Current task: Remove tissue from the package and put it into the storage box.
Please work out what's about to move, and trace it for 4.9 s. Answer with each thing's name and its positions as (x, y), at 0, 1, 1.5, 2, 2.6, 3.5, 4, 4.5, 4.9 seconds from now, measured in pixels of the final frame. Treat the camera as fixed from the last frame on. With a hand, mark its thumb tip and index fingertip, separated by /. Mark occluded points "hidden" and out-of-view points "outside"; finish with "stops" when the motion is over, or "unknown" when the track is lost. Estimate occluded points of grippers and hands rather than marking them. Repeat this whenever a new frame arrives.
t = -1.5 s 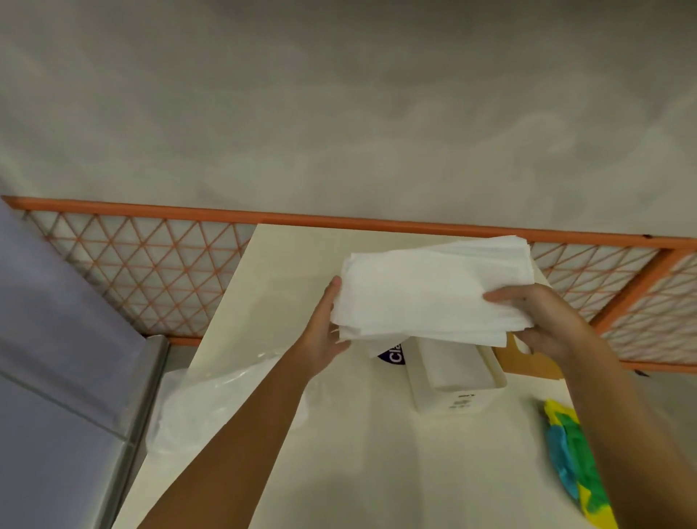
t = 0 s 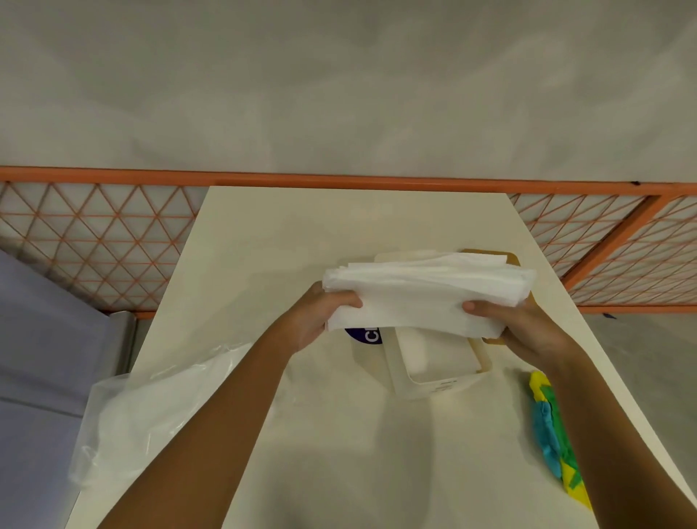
stack of white tissues: (427, 296) (426, 308) (411, 311) (442, 284) (439, 311) (423, 314) (424, 320) stops
left hand: (366, 306)/(371, 282) (378, 300)/(374, 280) (391, 283)/(387, 267) (411, 277)/(411, 271) (406, 302)/(387, 255) (415, 342)/(409, 299) (415, 344)/(408, 301) (381, 291)/(383, 268) (256, 319)/(256, 294)
right hand: (462, 309)/(462, 268) (463, 301)/(482, 254) (394, 309)/(401, 287) (439, 272)/(443, 270) (463, 298)/(467, 278) (420, 320)/(418, 292) (413, 292)/(415, 268) (400, 276)/(394, 262) (322, 317)/(309, 311)

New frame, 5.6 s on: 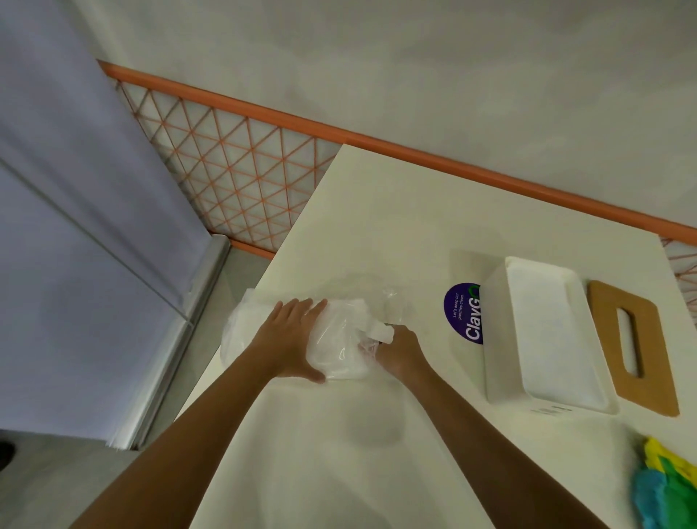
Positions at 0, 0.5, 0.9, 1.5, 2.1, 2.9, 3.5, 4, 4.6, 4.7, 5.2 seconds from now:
stack of white tissues: hidden (325, 336) (346, 332) (349, 331) (384, 324) (570, 308) (586, 304) (584, 333) (562, 334) (565, 343) (565, 343)
left hand: (330, 378)/(324, 297) (333, 374)/(328, 296) (329, 372)/(323, 291) (336, 378)/(325, 291) (339, 369)/(326, 293) (463, 274)/(431, 243) (507, 289)/(512, 280) (533, 301)/(523, 291) (527, 309)/(514, 296) (533, 304)/(521, 289) (416, 289)/(403, 267)
right hand: (369, 341)/(368, 340) (352, 338)/(360, 337) (391, 316)/(395, 317) (391, 325)/(383, 322) (417, 321)/(416, 311) (612, 309)/(608, 299) (593, 334)/(596, 317) (587, 361)/(602, 336) (574, 364)/(582, 341) (587, 360)/(598, 333) (468, 315)/(462, 305)

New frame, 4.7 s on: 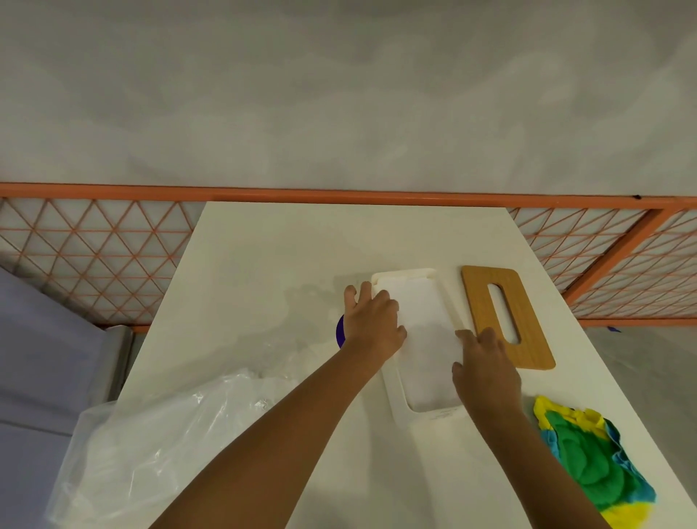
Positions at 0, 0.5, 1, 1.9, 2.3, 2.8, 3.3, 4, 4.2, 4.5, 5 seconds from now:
clear plastic tissue package: (163, 442) (163, 442) (184, 440) (181, 447) (177, 447) (170, 448) (160, 455) (146, 450) stops
stack of white tissues: hidden hidden hidden (199, 435) (232, 418) (257, 402) (256, 403) (353, 339) (396, 296) (420, 302) (426, 326)
left hand: (402, 316)/(392, 304) (268, 352)/(261, 327) (224, 491)/(199, 385) (230, 470)/(200, 379) (223, 473)/(194, 385) (224, 468)/(193, 383) (219, 480)/(203, 377) (283, 341)/(259, 307) (313, 298)/(296, 288) (356, 298)/(350, 281) (364, 285)/(379, 258)
right hand: (458, 353)/(461, 324) (342, 350)/(336, 342) (278, 406)/(276, 417) (255, 416)/(250, 408) (288, 386)/(287, 384) (304, 367)/(312, 367) (293, 373)/(295, 369) (390, 291)/(385, 276) (446, 270)/(445, 256) (466, 304)/(463, 289) (462, 342)/(468, 324)

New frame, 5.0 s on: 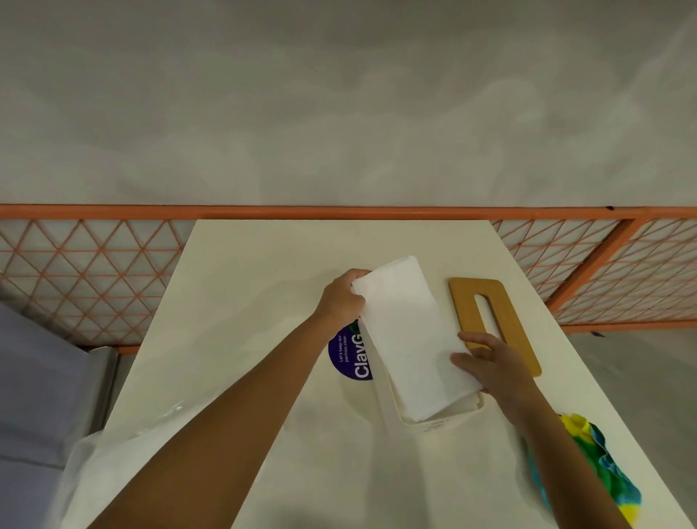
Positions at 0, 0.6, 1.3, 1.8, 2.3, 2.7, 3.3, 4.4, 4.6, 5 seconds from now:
clear plastic tissue package: (131, 464) (131, 464) (131, 464) (131, 464) (149, 485) (166, 475) (175, 467) (178, 461) (183, 467) (159, 469)
stack of white tissues: (416, 338) (418, 355) stops
stack of white tissues: hidden hidden hidden hidden hidden (198, 455) (204, 448) (283, 399) (316, 382) (398, 338)
left hand: (355, 300)/(369, 273) (392, 321)/(392, 294) (362, 308)/(365, 289) (205, 386)/(205, 372) (214, 520)/(186, 412) (216, 497)/(187, 409) (212, 496)/(179, 407) (197, 503)/(175, 404) (226, 418)/(194, 380) (314, 364)/(319, 381)
right hand: (451, 352)/(456, 335) (442, 368)/(444, 347) (404, 348)/(400, 331) (305, 390)/(290, 387) (262, 427)/(259, 441) (246, 432)/(250, 420) (264, 417)/(262, 413) (316, 383)/(313, 366) (345, 364)/(341, 345) (433, 329)/(432, 311)

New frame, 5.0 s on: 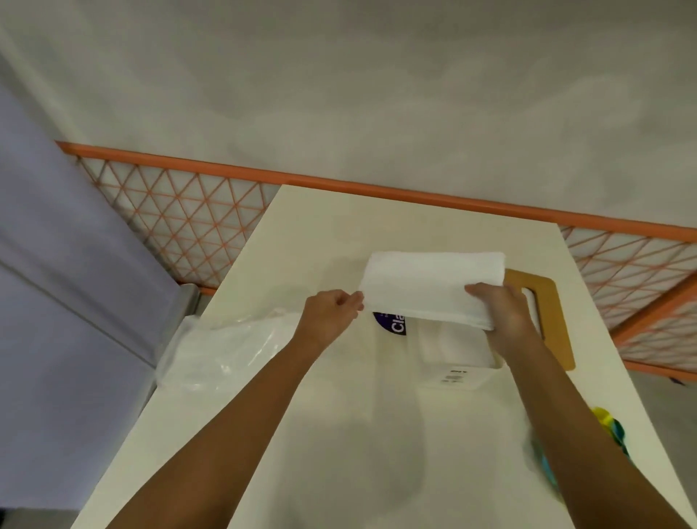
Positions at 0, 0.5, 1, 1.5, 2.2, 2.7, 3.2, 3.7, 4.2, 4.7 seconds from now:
clear plastic tissue package: (229, 351) (229, 351) (229, 351) (229, 351) (252, 353) (254, 356) (252, 356) (256, 356) (252, 353) (249, 353)
stack of white tissues: (432, 287) (455, 294) (454, 312) stops
stack of white tissues: hidden hidden hidden hidden hidden hidden (264, 354) (270, 356) (279, 352) (280, 355)
left hand: (359, 293)/(361, 308) (422, 298)/(415, 287) (424, 298)/(416, 281) (405, 287)/(398, 264) (290, 342)/(276, 300) (264, 391)/(261, 318) (270, 387)/(265, 319) (276, 388)/(267, 319) (273, 386)/(266, 317) (274, 387)/(264, 314)
right hand: (465, 286)/(468, 274) (475, 318)/(478, 300) (473, 342)/(479, 328) (482, 310)/(490, 308) (337, 336)/(333, 332) (307, 348)/(316, 344) (288, 347)/(299, 334) (284, 350)/(299, 348) (313, 339)/(316, 342) (301, 342)/(301, 345)

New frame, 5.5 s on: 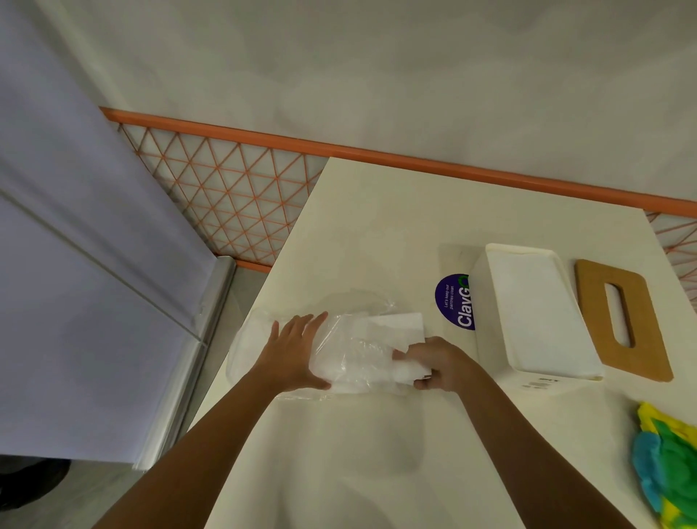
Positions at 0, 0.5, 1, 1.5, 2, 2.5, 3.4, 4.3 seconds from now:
clear plastic tissue package: (318, 351) (319, 352) (321, 351) (321, 351) (321, 351) (321, 351) (321, 351) (339, 350)
stack of white tissues: (365, 349) (400, 332) (440, 318) (570, 276) (589, 315) (579, 300) (540, 310) (542, 311)
left hand: (335, 382)/(323, 307) (332, 390)/(317, 311) (391, 312)/(363, 281) (483, 262)/(479, 270) (531, 289)/(522, 267) (538, 227)/(538, 228) (504, 273)/(506, 240) (354, 310)/(343, 287)
right hand: (388, 358)/(396, 356) (431, 327)/(434, 315) (477, 298)/(475, 281) (634, 261)/(633, 233) (650, 295)/(622, 296) (607, 298)/(593, 286) (578, 323)/(570, 314) (409, 338)/(398, 330)

